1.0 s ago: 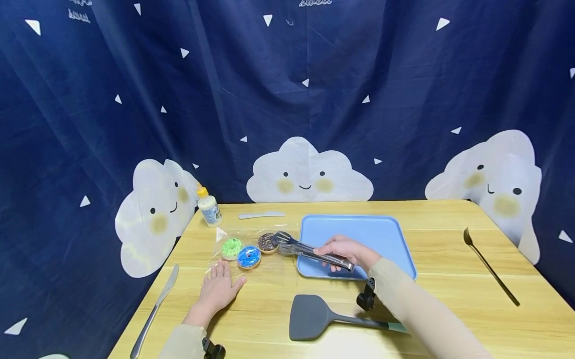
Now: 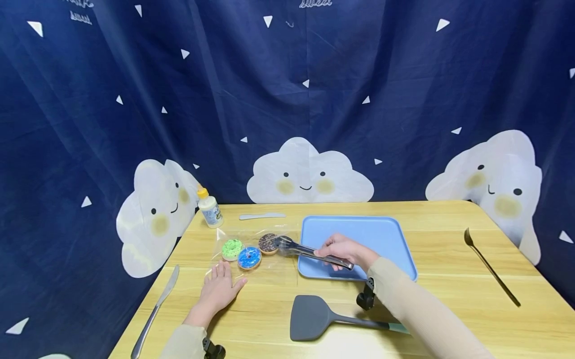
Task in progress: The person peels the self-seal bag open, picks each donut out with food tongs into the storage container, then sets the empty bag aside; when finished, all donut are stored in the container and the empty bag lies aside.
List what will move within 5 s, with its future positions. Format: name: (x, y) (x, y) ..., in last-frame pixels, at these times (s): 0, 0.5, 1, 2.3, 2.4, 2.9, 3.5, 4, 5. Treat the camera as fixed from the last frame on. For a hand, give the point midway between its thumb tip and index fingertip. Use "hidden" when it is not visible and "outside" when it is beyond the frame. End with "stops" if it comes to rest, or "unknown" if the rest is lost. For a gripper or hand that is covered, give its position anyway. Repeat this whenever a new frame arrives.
metal food tongs: (310, 252) (317, 255) (320, 257) (344, 257) (348, 257) (377, 258) (413, 264) (439, 270) (444, 270)
chocolate sprinkled donut: (269, 243) (274, 243) (273, 244) (295, 242) (298, 242) (326, 236) (360, 233) (382, 236) (386, 240)
right hand: (315, 258) (326, 263) (328, 264) (355, 266) (358, 267) (386, 267) (422, 274) (449, 280) (453, 279)

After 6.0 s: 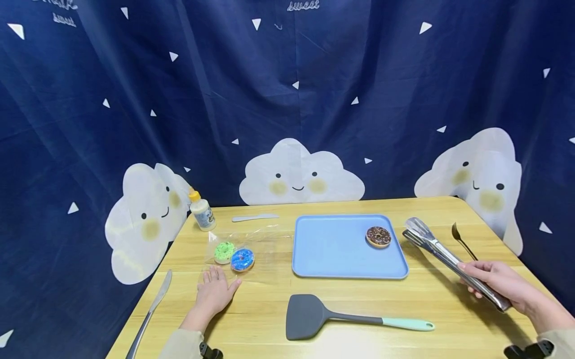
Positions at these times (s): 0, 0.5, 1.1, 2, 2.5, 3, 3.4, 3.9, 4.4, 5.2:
metal food tongs: (451, 261) (424, 249) (376, 242) (331, 243) (317, 245) (303, 249) (295, 253) (290, 256) stops
right hand: (460, 274) (430, 259) (385, 250) (338, 251) (323, 253) (309, 252) (299, 257) (294, 259) stops

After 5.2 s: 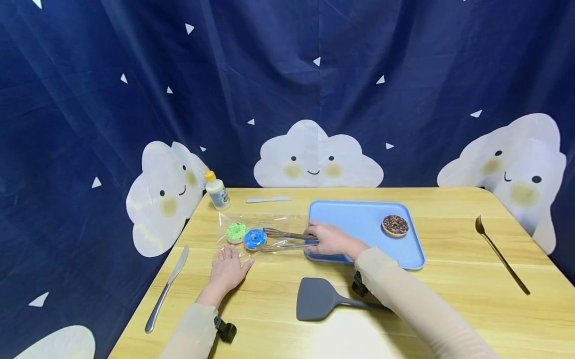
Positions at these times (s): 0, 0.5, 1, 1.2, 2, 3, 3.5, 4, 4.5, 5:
metal food tongs: (300, 240) (308, 241) (319, 239) (324, 239) (343, 240) (389, 241) (396, 242) (398, 241) stops
blue frosted donut: (255, 239) (262, 237) (273, 233) (277, 231) (297, 230) (346, 222) (354, 223) (358, 223) stops
right hand: (303, 244) (312, 244) (325, 243) (328, 243) (351, 246) (405, 252) (414, 253) (416, 253) stops

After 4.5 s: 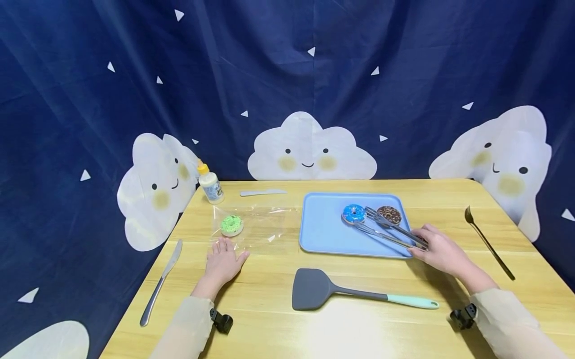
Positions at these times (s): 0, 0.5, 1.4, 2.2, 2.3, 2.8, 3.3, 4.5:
metal food tongs: (392, 232) (395, 231) (377, 228) (344, 229) (339, 228) (323, 228) (309, 229) (282, 231)
right hand: (409, 243) (411, 242) (390, 237) (351, 234) (346, 233) (328, 232) (314, 233) (289, 233)

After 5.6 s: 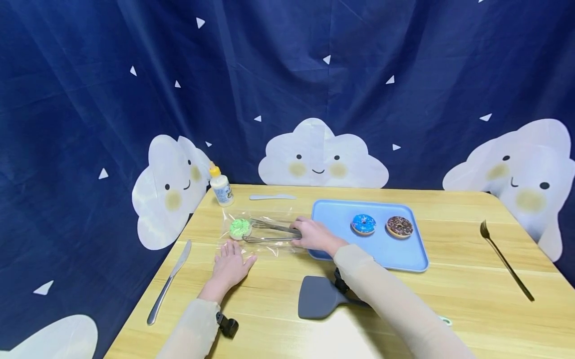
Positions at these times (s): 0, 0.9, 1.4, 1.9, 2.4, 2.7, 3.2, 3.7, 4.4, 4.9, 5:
metal food tongs: (279, 233) (277, 233) (276, 231) (278, 233) (278, 231) (277, 232) (276, 232) (278, 232) (290, 234) (301, 235) (302, 236)
green frosted donut: (240, 228) (240, 228) (240, 228) (240, 228) (240, 228) (239, 229) (238, 230) (240, 230) (251, 230) (259, 231) (261, 231)
right hand: (287, 237) (286, 236) (286, 234) (288, 238) (289, 235) (287, 236) (285, 235) (288, 235) (300, 238) (310, 241) (312, 241)

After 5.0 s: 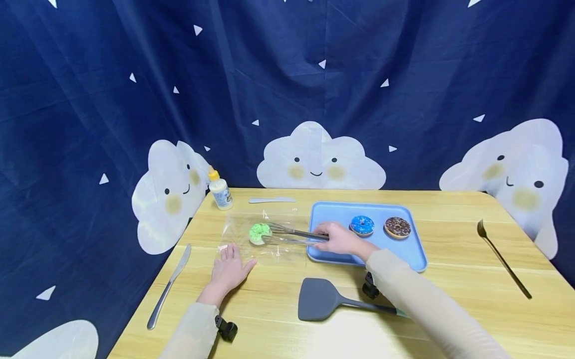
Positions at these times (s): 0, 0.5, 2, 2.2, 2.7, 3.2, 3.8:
metal food tongs: (301, 237) (314, 238) (367, 242) (372, 243) (369, 244) (369, 243) (375, 240)
green frosted donut: (260, 233) (270, 232) (322, 224) (326, 225) stops
right hand: (311, 243) (324, 244) (384, 251) (388, 253) (386, 256) (384, 253) (389, 249)

